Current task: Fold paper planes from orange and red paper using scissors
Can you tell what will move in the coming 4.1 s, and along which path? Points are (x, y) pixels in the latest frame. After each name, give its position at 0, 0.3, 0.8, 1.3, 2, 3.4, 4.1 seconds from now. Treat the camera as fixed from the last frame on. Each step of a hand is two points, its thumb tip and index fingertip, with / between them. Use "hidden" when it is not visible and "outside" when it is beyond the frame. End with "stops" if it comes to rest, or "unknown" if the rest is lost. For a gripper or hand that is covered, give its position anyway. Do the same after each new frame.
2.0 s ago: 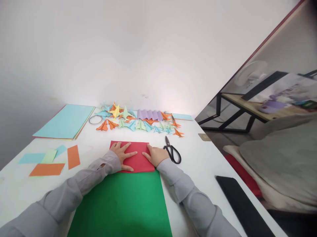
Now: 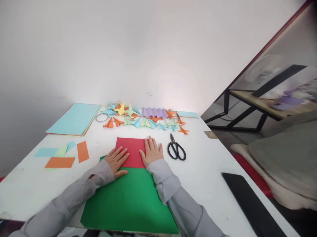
red paper sheet: (134, 152) (134, 151) (135, 152) (135, 152) (136, 153) (129, 147) (131, 148)
left hand: (129, 173)/(129, 154) (139, 187)/(142, 164) unknown
right hand: (141, 149)/(145, 139) (139, 150)/(142, 140) (142, 160)/(143, 148) (141, 165)/(144, 150) (160, 165)/(158, 153) (134, 172)/(134, 160) (145, 171)/(142, 164)

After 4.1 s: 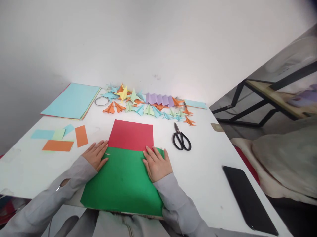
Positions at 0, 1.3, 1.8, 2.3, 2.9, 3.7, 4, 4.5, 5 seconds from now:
red paper sheet: (132, 135) (126, 130) (135, 132) (136, 132) (135, 132) (131, 130) (132, 129) (142, 129) (134, 131)
left hand: (107, 157)/(109, 145) (116, 156)/(115, 142) (132, 157)/(132, 144) (116, 154)/(116, 142) (113, 151)/(114, 142) (130, 139)/(131, 141) (133, 140)/(133, 141) (121, 133)/(123, 134) (134, 143)/(137, 143)
right hand: (145, 158)/(142, 151) (155, 155)/(155, 152) (133, 154)/(133, 145) (153, 155)/(152, 149) (159, 155)/(155, 149) (135, 141)/(134, 141) (136, 141)/(135, 141) (146, 141)/(143, 140) (139, 145)/(136, 144)

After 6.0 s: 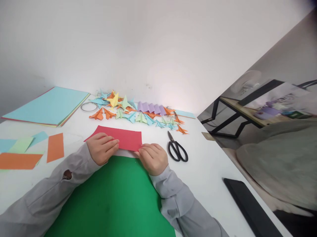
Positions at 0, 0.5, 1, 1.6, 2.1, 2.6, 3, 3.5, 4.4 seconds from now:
red paper sheet: (119, 138) (123, 133) (129, 124) (124, 138) (116, 138) (114, 139) (117, 144) (118, 142) (107, 128)
black-handled scissors: (175, 147) (175, 147) (175, 147) (175, 147) (175, 147) (172, 143) (164, 140) (161, 150) (152, 167)
left hand: (117, 148)/(122, 150) (93, 129)/(103, 129) (87, 119)/(87, 112) (109, 133)/(111, 128) (110, 137)/(105, 129) (108, 135)/(105, 130) (112, 141)/(108, 131) (112, 139)/(108, 133) (97, 129)/(99, 126)
right hand: (136, 151)/(138, 153) (144, 147)/(145, 148) (160, 141)/(155, 141) (144, 142)/(142, 146) (143, 145)/(142, 146) (173, 149)/(174, 142) (164, 142)/(166, 138) (163, 147)/(154, 138) (154, 150)/(130, 152)

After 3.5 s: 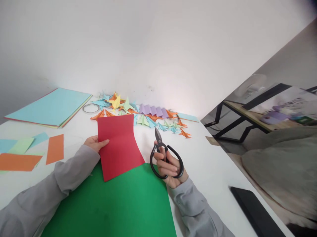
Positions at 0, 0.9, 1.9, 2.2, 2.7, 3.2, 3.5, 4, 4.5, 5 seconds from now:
red paper sheet: (119, 145) (108, 130) (112, 136) (115, 138) (115, 142) (113, 139) (112, 137) (111, 133) stops
black-handled scissors: (164, 155) (154, 173) (153, 174) (155, 171) (153, 170) (153, 170) (152, 171) (152, 172) (154, 180) (155, 177)
left hand: (113, 141)/(109, 136) (98, 131)/(100, 128) (102, 133)/(104, 132) (104, 133)/(107, 130) (109, 139)/(110, 133) (110, 140)/(111, 135) (106, 132)/(110, 130) (109, 133)/(105, 126) (108, 133)/(106, 123) (109, 134)/(106, 123)
right hand: (165, 151)/(157, 142) (156, 154)/(131, 156) (161, 153)/(131, 157) (166, 151)/(136, 151) (161, 150)/(134, 154) (159, 150)/(136, 150) (158, 153)/(135, 149) (162, 177)/(137, 159) (170, 165)/(131, 156) (172, 166)/(135, 149)

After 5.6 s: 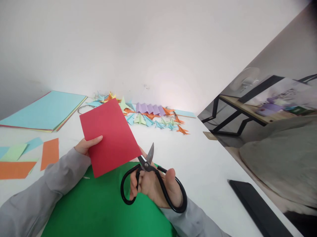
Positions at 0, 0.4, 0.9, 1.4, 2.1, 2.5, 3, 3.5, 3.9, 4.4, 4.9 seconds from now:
red paper sheet: (108, 136) (115, 142) (119, 146) (119, 147) (111, 135) (107, 133) (106, 133) (107, 133) (105, 130) (106, 132) (116, 144)
black-handled scissors: (151, 178) (154, 174) (154, 174) (153, 177) (152, 179) (150, 179) (150, 178) (150, 179) (151, 177) (152, 176) (151, 171)
left hand: (105, 138)/(105, 127) (107, 140)/(112, 135) (111, 144)/(116, 141) (104, 139)/(111, 138) (106, 138)/(107, 130) (106, 136)/(104, 126) (106, 136)/(101, 126) (108, 137)/(102, 126) (106, 137)/(100, 125) (105, 137)/(101, 126) (111, 144)/(112, 142)
right hand: (170, 166)/(134, 148) (173, 164)/(141, 143) (173, 169)/(142, 144) (171, 173)/(140, 146) (169, 178)/(139, 146) (166, 166)/(134, 148) (168, 164)/(132, 148) (171, 164)/(132, 148) (175, 161)/(133, 148) (174, 157)/(133, 150) (166, 151)/(137, 151)

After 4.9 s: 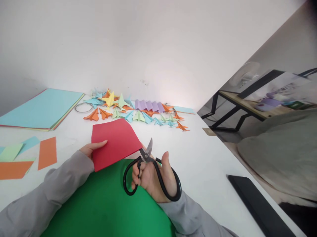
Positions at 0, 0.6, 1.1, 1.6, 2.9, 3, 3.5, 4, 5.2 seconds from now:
red paper sheet: (114, 142) (114, 141) (113, 139) (113, 139) (114, 140) (114, 141) (114, 140) (113, 141) (115, 150)
black-handled scissors: (150, 169) (152, 168) (153, 170) (155, 171) (154, 170) (154, 170) (154, 170) (154, 170) (159, 175)
left hand: (110, 142)/(111, 140) (110, 139)/(108, 135) (110, 139)/(107, 133) (107, 138)/(107, 133) (111, 140)/(108, 133) (111, 139)/(108, 133) (110, 139)/(108, 134) (109, 139)/(107, 133) (103, 138)/(107, 136)
right hand: (166, 148)/(135, 149) (168, 147)/(137, 153) (172, 148)/(137, 152) (173, 148)/(144, 163) (172, 148)/(143, 164) (172, 148)/(144, 165) (173, 148)/(143, 166) (171, 148)/(144, 167) (167, 146)/(135, 152)

